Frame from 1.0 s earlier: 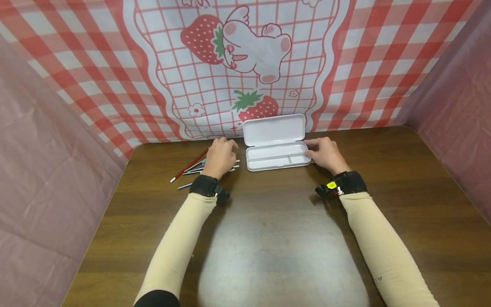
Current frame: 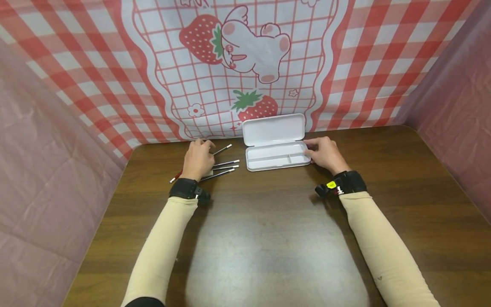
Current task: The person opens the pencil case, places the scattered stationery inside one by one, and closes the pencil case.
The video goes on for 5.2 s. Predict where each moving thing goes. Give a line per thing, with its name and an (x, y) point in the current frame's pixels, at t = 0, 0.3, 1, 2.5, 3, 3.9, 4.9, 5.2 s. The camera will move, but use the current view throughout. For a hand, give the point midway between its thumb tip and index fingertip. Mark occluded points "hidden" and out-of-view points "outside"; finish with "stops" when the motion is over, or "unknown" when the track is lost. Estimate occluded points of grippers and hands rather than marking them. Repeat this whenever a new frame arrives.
red pencil: (190, 165) (190, 165) (190, 165) (191, 164) (191, 164) (191, 157) (189, 145) (190, 146)
left hand: (216, 150) (209, 154) (195, 159) (194, 163) (195, 164) (195, 158) (192, 146) (193, 147)

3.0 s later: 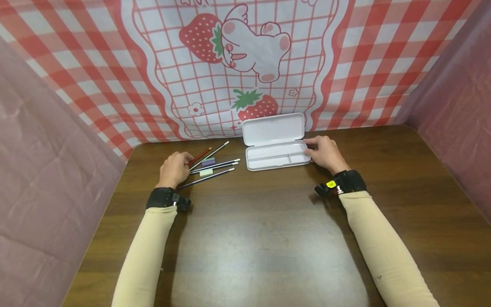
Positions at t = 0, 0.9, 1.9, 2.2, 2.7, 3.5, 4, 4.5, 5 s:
red pencil: (191, 163) (191, 157) (189, 144) (190, 146) (192, 143) (204, 143) (215, 140) (224, 140) (234, 142)
left hand: (195, 163) (195, 157) (192, 145) (193, 146) (196, 144) (207, 145) (216, 144) (224, 142) (234, 144)

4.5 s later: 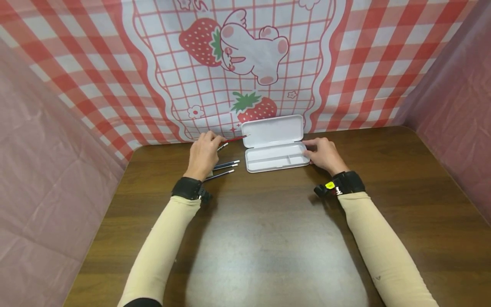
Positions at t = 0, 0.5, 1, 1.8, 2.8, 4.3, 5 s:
red pencil: (224, 142) (233, 144) (241, 149) (253, 150) (270, 151) (274, 155) (276, 154)
left hand: (224, 144) (233, 145) (241, 149) (253, 150) (270, 151) (274, 154) (275, 153)

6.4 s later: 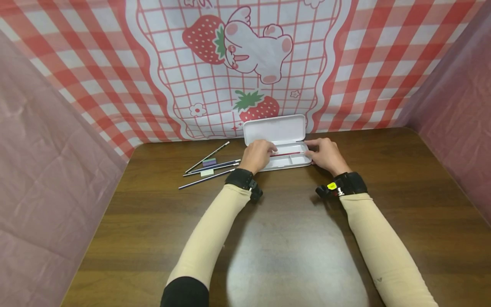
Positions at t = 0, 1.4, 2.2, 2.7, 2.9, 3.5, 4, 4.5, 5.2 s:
left hand: (278, 151) (265, 144) (247, 145) (234, 145) (230, 146) (220, 149) (221, 152) stops

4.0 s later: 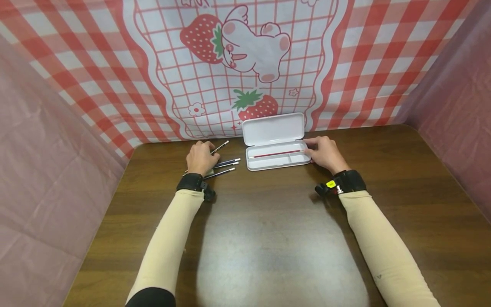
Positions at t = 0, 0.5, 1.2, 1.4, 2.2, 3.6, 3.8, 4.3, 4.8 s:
silver-green pencil with white tip: (207, 156) (208, 157) (208, 157) (208, 157) (209, 155) (213, 144) (213, 144) (216, 146) (217, 146)
left hand: (221, 151) (222, 152) (221, 152) (221, 152) (222, 150) (225, 138) (225, 138) (229, 141) (230, 140)

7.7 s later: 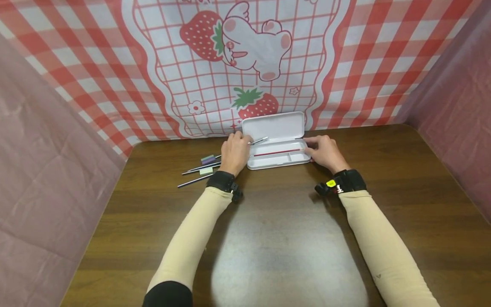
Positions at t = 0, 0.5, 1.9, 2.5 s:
silver-green pencil with white tip: (242, 147) (248, 147) (249, 150) (255, 150)
left hand: (255, 142) (261, 143) (264, 145) (269, 145)

